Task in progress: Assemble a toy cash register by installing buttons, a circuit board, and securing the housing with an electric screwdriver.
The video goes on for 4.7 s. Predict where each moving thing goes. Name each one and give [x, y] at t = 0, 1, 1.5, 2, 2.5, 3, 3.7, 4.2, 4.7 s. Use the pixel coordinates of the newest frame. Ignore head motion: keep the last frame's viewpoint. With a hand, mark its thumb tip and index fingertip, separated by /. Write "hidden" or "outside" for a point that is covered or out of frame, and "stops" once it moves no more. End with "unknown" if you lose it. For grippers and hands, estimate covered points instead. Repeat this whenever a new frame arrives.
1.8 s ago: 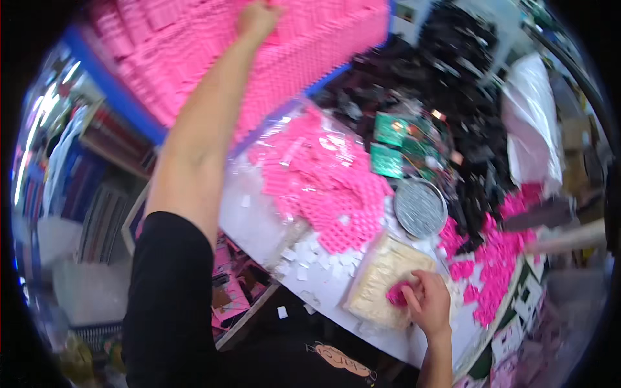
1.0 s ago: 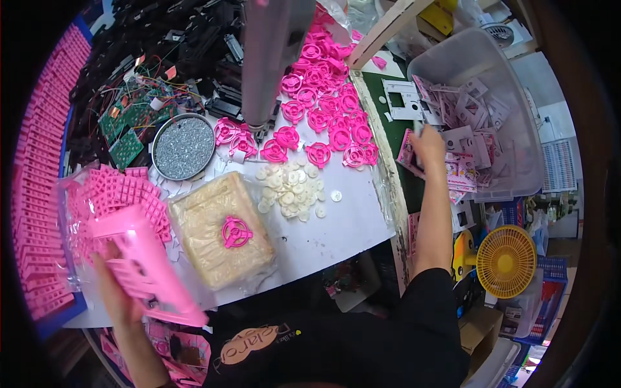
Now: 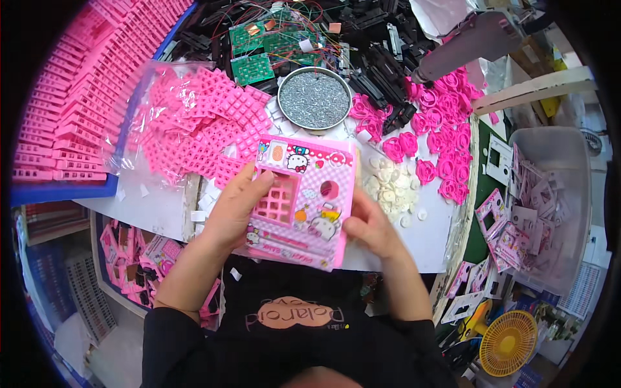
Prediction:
pink toy housing panel: [305, 200] [302, 194] [291, 189] [297, 185] [292, 183] [286, 183] [317, 171] [323, 203] [318, 197]
Hello Kitty printed face card: [299, 202] [287, 204] [285, 203] [288, 196] [275, 194] [281, 198] [311, 184] hidden hidden
left hand: [268, 168]/[279, 159] [293, 206]/[247, 148] [237, 161]/[252, 160] [229, 146]/[251, 153] [301, 249]/[226, 150] [217, 148]/[237, 140] [252, 181]/[266, 183] [275, 229]/[287, 211] [270, 234]/[284, 215]
right hand: [338, 219]/[335, 178] [305, 251]/[311, 183] [318, 253]/[316, 193] [321, 255]/[326, 189] [305, 264]/[308, 200] [323, 245]/[325, 202] [340, 231]/[344, 192] [366, 183]/[357, 166] [357, 206]/[357, 169]

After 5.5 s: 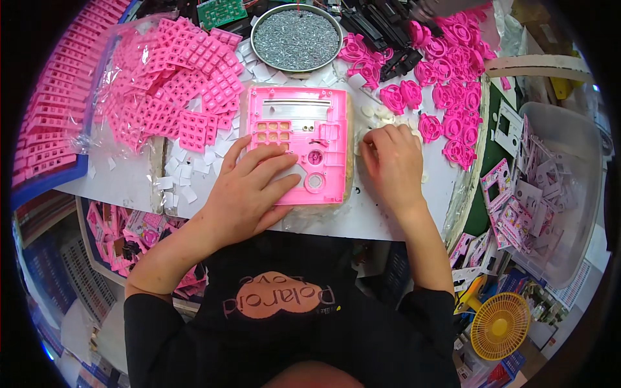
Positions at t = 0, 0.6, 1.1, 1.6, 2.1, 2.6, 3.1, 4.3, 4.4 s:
small white plastic disc: hidden [336, 156] [324, 156] [313, 157] [313, 157] [313, 157] [317, 158] [309, 158] [309, 158]
grey electric screwdriver: [446, 8] [446, 8] [446, 8] [446, 8] [505, 83] [462, 233] [437, 165] [523, 51] [523, 51]
pink button keypad: [196, 131] [196, 131] [196, 131] [196, 131] [196, 131] [196, 131] [196, 131] [184, 130] [183, 127]
left hand: [281, 209]/[295, 179] [286, 208]/[297, 179] [286, 210]/[298, 182] [286, 49]/[283, 49] [302, 194]/[301, 182] [312, 200]/[314, 193] [308, 183]/[308, 163] [187, 141]/[180, 134] [186, 141]/[180, 135]
right hand: [364, 146]/[370, 142] [348, 152]/[359, 151] [323, 152]/[330, 150] [372, 107]/[392, 97] [452, 124]/[437, 18] [405, 264]/[437, 196] [349, 158]/[370, 123] [392, 91]/[442, 37] [348, 119]/[409, 40]

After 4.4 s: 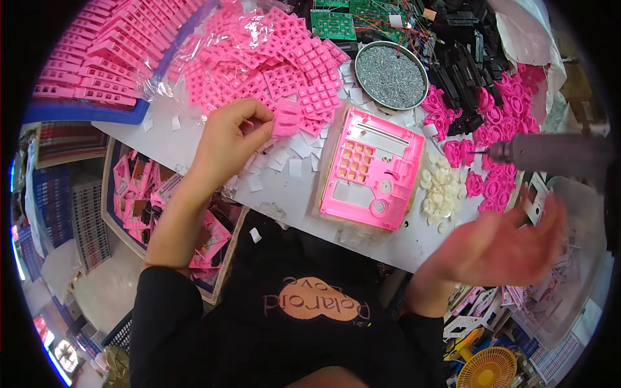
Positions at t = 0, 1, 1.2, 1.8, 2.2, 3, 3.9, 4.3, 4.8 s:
pink button keypad: [283, 118] [284, 154] [291, 156] [396, 230] [424, 268] [381, 249] [399, 211] [356, 163] [352, 162]
pink button keypad: hidden [337, 119] [362, 136] [405, 223] [440, 269] hidden hidden hidden hidden
left hand: [276, 132]/[271, 124] [270, 156]/[269, 152] [276, 155]/[278, 144] [384, 227]/[394, 209] [402, 258]/[415, 246] [359, 233]/[372, 224] [317, 220]/[325, 189] [282, 183]/[291, 161] [266, 94]/[271, 78]
right hand: [448, 169]/[499, 125] [349, 108]/[334, 107] [380, 125]/[353, 119] [408, 234]/[396, 214] [433, 285]/[435, 274] [397, 260]/[412, 247] [389, 212]/[398, 199] [360, 158]/[363, 144] [334, 221]/[345, 163]

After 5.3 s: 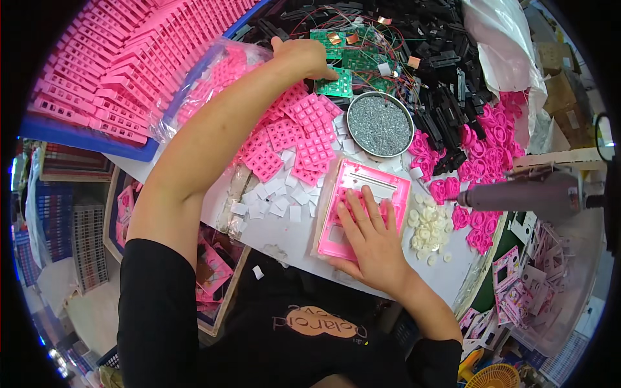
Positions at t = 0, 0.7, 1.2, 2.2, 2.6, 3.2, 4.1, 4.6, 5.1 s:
circuit board with wires: [335, 81] [268, 13] [354, 158] [314, 186] [303, 184] [359, 282] [352, 208] [349, 199] [355, 200]
left hand: [335, 81]/[304, 72] [250, 6]/[253, 16] [292, 192]/[290, 172] [300, 199]/[313, 182] [285, 187]/[307, 167] [336, 288]/[353, 276] [303, 261]/[308, 231] [333, 259]/[344, 217] [330, 247]/[340, 220]
right hand: [330, 263]/[344, 204] [343, 245]/[345, 208] [364, 174]/[346, 140] [363, 209]/[357, 194] [356, 227]/[349, 241] [395, 317]/[407, 264] [361, 200]/[355, 181] [361, 228]/[365, 198] [355, 241]/[356, 207]

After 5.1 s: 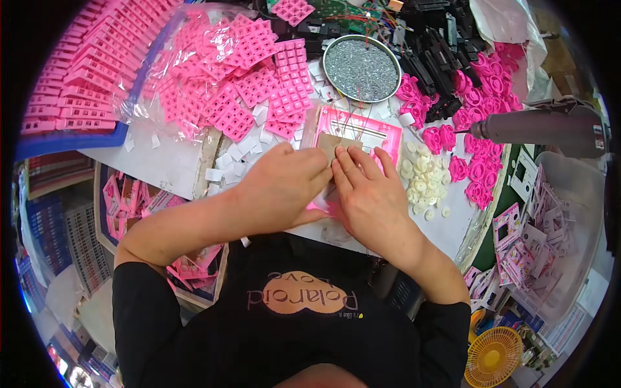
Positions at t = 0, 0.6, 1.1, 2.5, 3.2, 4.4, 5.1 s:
grey electric screwdriver: [543, 129] [543, 129] [543, 129] [455, 196] [518, 187] [510, 248] [499, 255]
left hand: [316, 206]/[325, 176] [351, 49]/[350, 50] [332, 179]/[326, 171] [326, 175]/[347, 146] [363, 67]/[358, 63] [337, 200]/[339, 193] [337, 206]/[336, 200]
right hand: [344, 198]/[342, 160] [341, 198]/[339, 162] [359, 194]/[350, 166] [353, 197]/[360, 168] [459, 199]/[452, 142] [459, 284]/[470, 223] [435, 287]/[440, 231]

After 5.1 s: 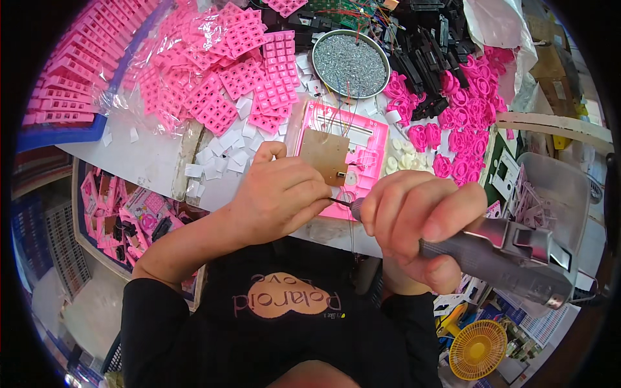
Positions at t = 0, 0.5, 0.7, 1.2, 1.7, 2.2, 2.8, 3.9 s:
grey electric screwdriver: [490, 252] [482, 223] [471, 174] [446, 159] [469, 190] [424, 133] [503, 136] [537, 93]
left hand: [323, 203]/[323, 197] [319, 187]/[315, 181] [320, 178]/[314, 170] [320, 175]/[318, 169] [310, 175]/[307, 171] [287, 85]/[267, 93] [308, 197]/[313, 183] [305, 189]/[306, 180]
right hand: [436, 285]/[442, 231] [421, 206]/[420, 165] [404, 153]/[408, 127] [374, 158]/[382, 142] [399, 201]/[389, 156] [316, 127]/[332, 116] [451, 121]/[459, 68] [320, 181]/[323, 175]

